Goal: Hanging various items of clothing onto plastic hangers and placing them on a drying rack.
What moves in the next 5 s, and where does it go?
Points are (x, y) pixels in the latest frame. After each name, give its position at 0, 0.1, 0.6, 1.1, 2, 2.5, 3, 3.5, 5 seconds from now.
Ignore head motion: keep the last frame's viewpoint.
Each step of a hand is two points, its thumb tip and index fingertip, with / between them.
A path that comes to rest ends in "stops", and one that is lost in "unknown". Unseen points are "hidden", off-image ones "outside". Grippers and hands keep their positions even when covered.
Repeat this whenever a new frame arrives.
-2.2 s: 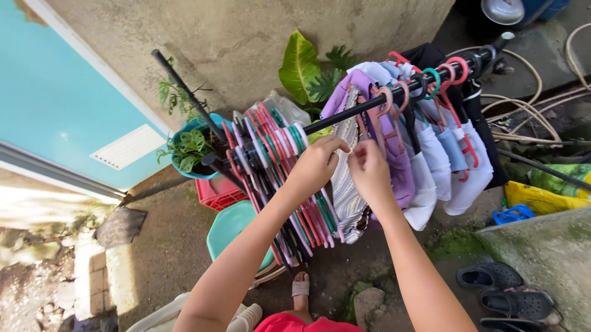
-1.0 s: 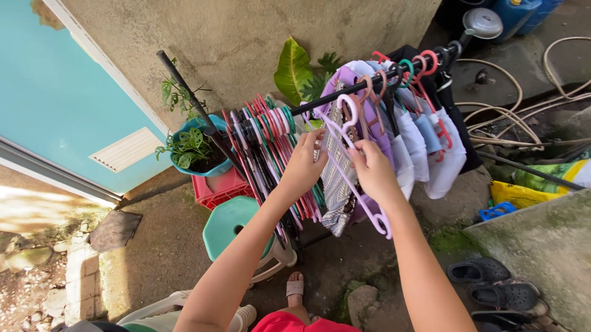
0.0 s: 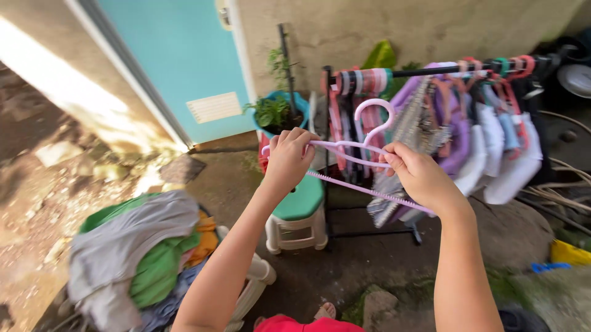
lilac plastic hanger: (356, 164) (326, 165) (192, 178) (162, 186) (141, 139) (234, 109) (265, 124) (269, 145) (283, 162)
cream short-sleeved top: (125, 240) (125, 240) (125, 240) (111, 246) (112, 198) (209, 187) (240, 200) (242, 201) (241, 196)
left hand: (313, 148)/(316, 141) (280, 154)/(282, 147) (128, 198)/(113, 179) (135, 220)/(128, 213) (84, 155)/(114, 157) (206, 131)/(227, 135) (254, 155)/(252, 146) (243, 167)/(246, 166) (237, 142)/(243, 143)
right hand: (386, 156)/(388, 157) (353, 155)/(355, 155) (209, 165)/(217, 166) (158, 212)/(165, 203) (177, 173)/(169, 169) (263, 137)/(256, 144) (282, 146)/(278, 149) (266, 172)/(269, 164) (293, 182)/(302, 182)

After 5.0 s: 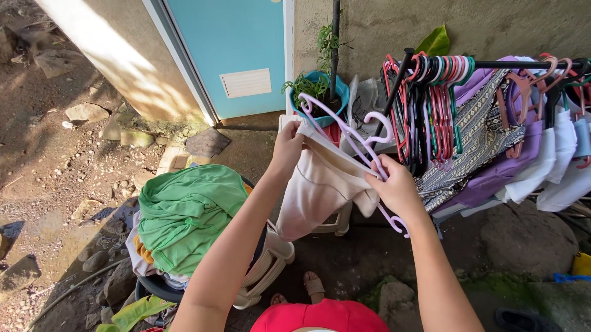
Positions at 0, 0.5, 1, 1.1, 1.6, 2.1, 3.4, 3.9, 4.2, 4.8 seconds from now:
lilac plastic hanger: (356, 152) (372, 157) (373, 167) (367, 168) (347, 164) (339, 150) (329, 154) (344, 158) (345, 167) (366, 155)
cream short-sleeved top: (319, 184) (309, 178) (296, 178) (300, 182) (317, 189) (314, 184) (339, 184) (347, 195) (349, 208) (346, 191)
left hand: (305, 128)/(310, 129) (301, 130)/(300, 131) (305, 115)/(297, 117) (312, 120)/(305, 116) (341, 153)/(342, 136) (312, 148)/(314, 130) (306, 151)/(300, 144) (324, 155)/(324, 144) (333, 165)/(322, 155) (301, 138)/(297, 140)
right hand: (366, 174)/(376, 174) (397, 171)/(390, 160) (402, 182)/(397, 178) (389, 181)/(385, 176) (359, 168)/(358, 159) (406, 164)/(424, 148) (434, 153)/(445, 139) (369, 164)/(370, 150) (348, 168)/(354, 157) (393, 156)/(398, 147)

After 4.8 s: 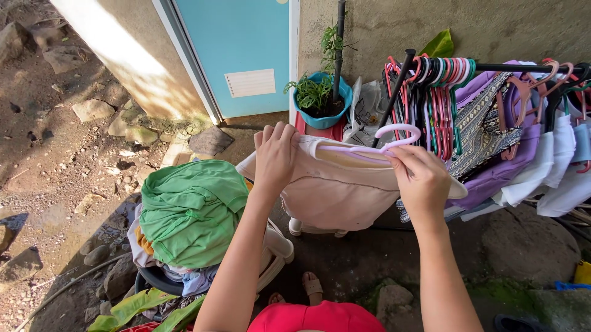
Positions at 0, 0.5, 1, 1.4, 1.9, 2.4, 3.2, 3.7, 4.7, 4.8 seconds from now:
lilac plastic hanger: (362, 154) (360, 150) (332, 138) (397, 157) (517, 215) (557, 198) (526, 102) (516, 99) (528, 87) (528, 87)
cream short-sleeved top: (342, 189) (349, 191) (330, 182) (367, 193) (441, 264) (473, 265) (426, 191) (423, 184) (443, 156) (443, 156)
left hand: (298, 135)/(294, 137) (323, 143)/(323, 131) (292, 127)/(297, 116) (349, 142)/(353, 130) (461, 190)/(461, 181) (528, 183)/(528, 178) (516, 104)/(519, 81) (502, 109)/(505, 88) (459, 103)/(462, 94) (462, 103)/(466, 91)
right hand: (389, 157)/(394, 148) (381, 156)/(386, 145) (410, 178)/(413, 163) (428, 176)/(443, 161) (557, 234)/(571, 229) (582, 213)/outside (524, 113)/(532, 113) (509, 108)/(521, 108) (456, 107)/(454, 102) (461, 104)/(459, 99)

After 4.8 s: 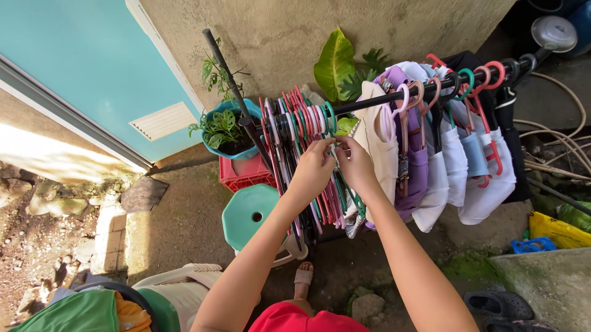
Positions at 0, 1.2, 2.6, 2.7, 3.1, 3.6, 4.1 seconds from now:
green plastic hanger: (339, 171) (421, 261) outside outside (35, 330) (59, 302) (37, 282)
light green T-shirt: (72, 314) (72, 314) (72, 314) (72, 314) (86, 329) (100, 320) (85, 303)
left hand: (329, 157)/(332, 140) (336, 216)/(323, 203) outside outside outside outside outside
right hand: (337, 148)/(335, 139) (447, 249)/(450, 238) outside outside outside/(61, 330) (73, 317)/(92, 308) (62, 288)/(53, 285)

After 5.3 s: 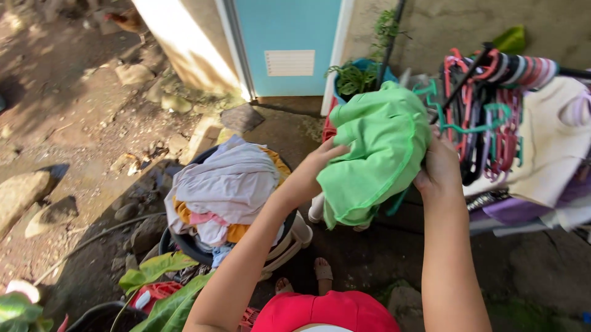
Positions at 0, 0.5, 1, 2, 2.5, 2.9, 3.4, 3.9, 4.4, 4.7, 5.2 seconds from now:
green plastic hanger: (434, 124) (425, 164) (409, 160) (443, 104) (409, 108) (397, 121) (426, 167) (393, 159) (385, 158) (394, 162) (385, 140)
light green T-shirt: (377, 152) (365, 185) (357, 159) (401, 192) (381, 196) (363, 196) (336, 171) (347, 163) (333, 174) (339, 165) (350, 168)
left hand: (344, 175)/(353, 147) (342, 143)/(350, 140) (351, 124)/(369, 126) (370, 155)/(364, 147) (397, 160)/(395, 142) (381, 137)/(378, 137) (337, 106)/(329, 112) (387, 140)/(380, 131) (376, 135)/(374, 124) (373, 138)/(391, 123) (341, 128)/(355, 115)
right hand: (421, 124)/(415, 122) (409, 166)/(406, 169) (391, 184)/(396, 169) (442, 136)/(434, 148) (409, 130)/(402, 141) (396, 152)/(406, 148) (460, 163)/(449, 160) (400, 149)/(398, 148) (396, 153)/(394, 161) (408, 148)/(406, 150) (474, 147)/(456, 142)

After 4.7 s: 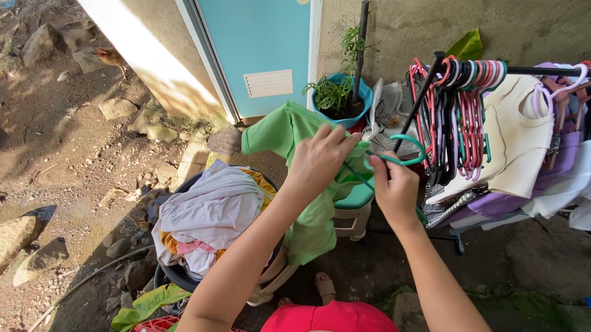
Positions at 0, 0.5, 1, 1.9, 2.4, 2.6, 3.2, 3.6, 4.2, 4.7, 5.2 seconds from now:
green plastic hanger: (362, 171) (352, 150) (370, 148) (356, 159) (376, 152) (386, 151) (382, 154) (403, 169) (532, 235) (565, 229) (550, 175)
light green T-shirt: (309, 180) (321, 181) (317, 189) (360, 194) (354, 189) (354, 187) (364, 195) (391, 218) (504, 282) (572, 291) (533, 221)
left hand: (339, 150)/(353, 134) (310, 144)/(321, 129) (323, 149)/(332, 128) (320, 147)/(323, 139) (315, 133)/(305, 124) (308, 123)/(297, 121) (311, 121)/(304, 128) (357, 158)/(349, 148) (475, 208)/(466, 196) (514, 207)/(517, 205) (509, 155)/(518, 150)
right hand: (372, 156)/(372, 157) (434, 148)/(418, 144) (370, 179)/(357, 165) (407, 155)/(398, 153) (408, 154)/(416, 146) (422, 156)/(430, 149) (416, 157)/(424, 152) (454, 186)/(465, 173) (581, 250)/(589, 249) outside outside

